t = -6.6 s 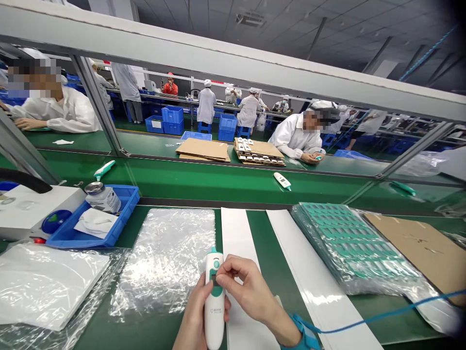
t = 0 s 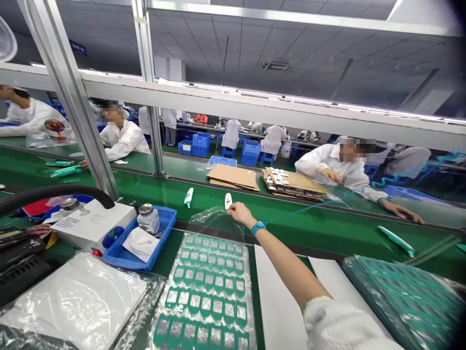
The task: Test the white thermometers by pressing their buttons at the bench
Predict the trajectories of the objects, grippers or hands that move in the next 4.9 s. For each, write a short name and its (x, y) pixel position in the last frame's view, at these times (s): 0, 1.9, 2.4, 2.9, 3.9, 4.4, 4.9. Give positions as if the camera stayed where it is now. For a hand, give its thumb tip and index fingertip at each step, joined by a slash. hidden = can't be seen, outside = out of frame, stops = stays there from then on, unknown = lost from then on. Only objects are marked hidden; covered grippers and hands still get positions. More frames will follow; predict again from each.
white and teal thermometer: (229, 200) (229, 200) (229, 200) (212, 182) hidden hidden hidden
sheet of teal faceplates: (207, 292) (207, 287) (209, 284) stops
left hand: (233, 304)/(237, 309) (185, 246)/(183, 242) (189, 227)/(186, 224) (200, 197)/(196, 195) outside unknown
right hand: (229, 212)/(228, 214) (259, 347)/(251, 337) (252, 249)/(250, 256) (255, 243)/(252, 247) (247, 246)/(246, 249) (244, 245)/(248, 250) (250, 299)/(253, 306)

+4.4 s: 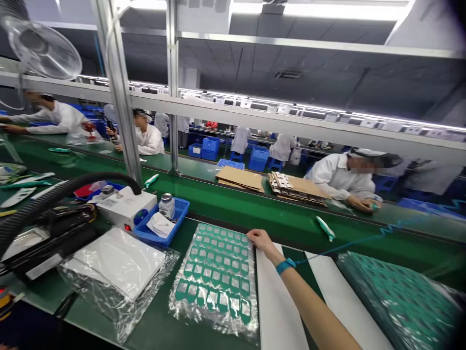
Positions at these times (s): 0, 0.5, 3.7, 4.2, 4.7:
white and teal thermometer: (160, 327) (215, 316) hidden hidden (270, 291)
right hand: (246, 233)/(249, 238) (247, 261)/(249, 271) (266, 248)/(264, 249) (264, 247)/(263, 248) (267, 252)/(269, 257)

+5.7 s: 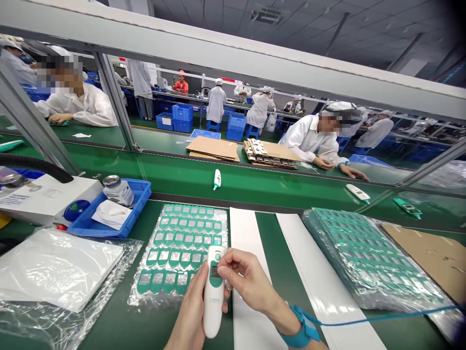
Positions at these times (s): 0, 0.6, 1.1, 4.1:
white and teal thermometer: (214, 291) (213, 291) (210, 291) (208, 172)
white and teal thermometer: (217, 179) (217, 179) (217, 179) outside
left hand: (212, 261)/(223, 273) (214, 270)/(203, 263) (218, 268)/(207, 259) (117, 309)/(146, 308)
right hand: (216, 268)/(222, 274) (216, 268)/(219, 275) (222, 260)/(220, 259) (195, 240)/(205, 244)

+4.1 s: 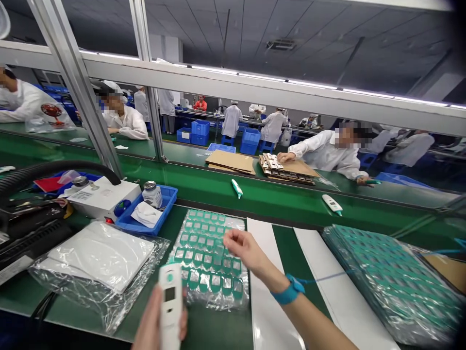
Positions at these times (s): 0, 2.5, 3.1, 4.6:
white and teal thermometer: (170, 306) (262, 287) (268, 288) hidden
left hand: (159, 288)/(178, 295) (264, 311)/(251, 286) (258, 276)/(255, 279) unknown
right hand: (222, 239)/(228, 245) (267, 236)/(266, 239) (267, 233)/(269, 237) (247, 268)/(250, 277)

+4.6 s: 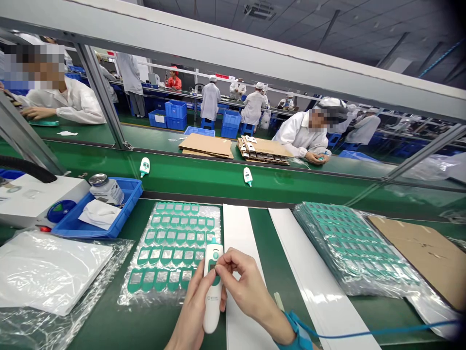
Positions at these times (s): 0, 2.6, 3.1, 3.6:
white and teal thermometer: (248, 176) hidden hidden (132, 332)
right hand: (216, 264)/(219, 272) (201, 202)/(200, 205) (197, 203)/(201, 207) (185, 241)/(195, 246)

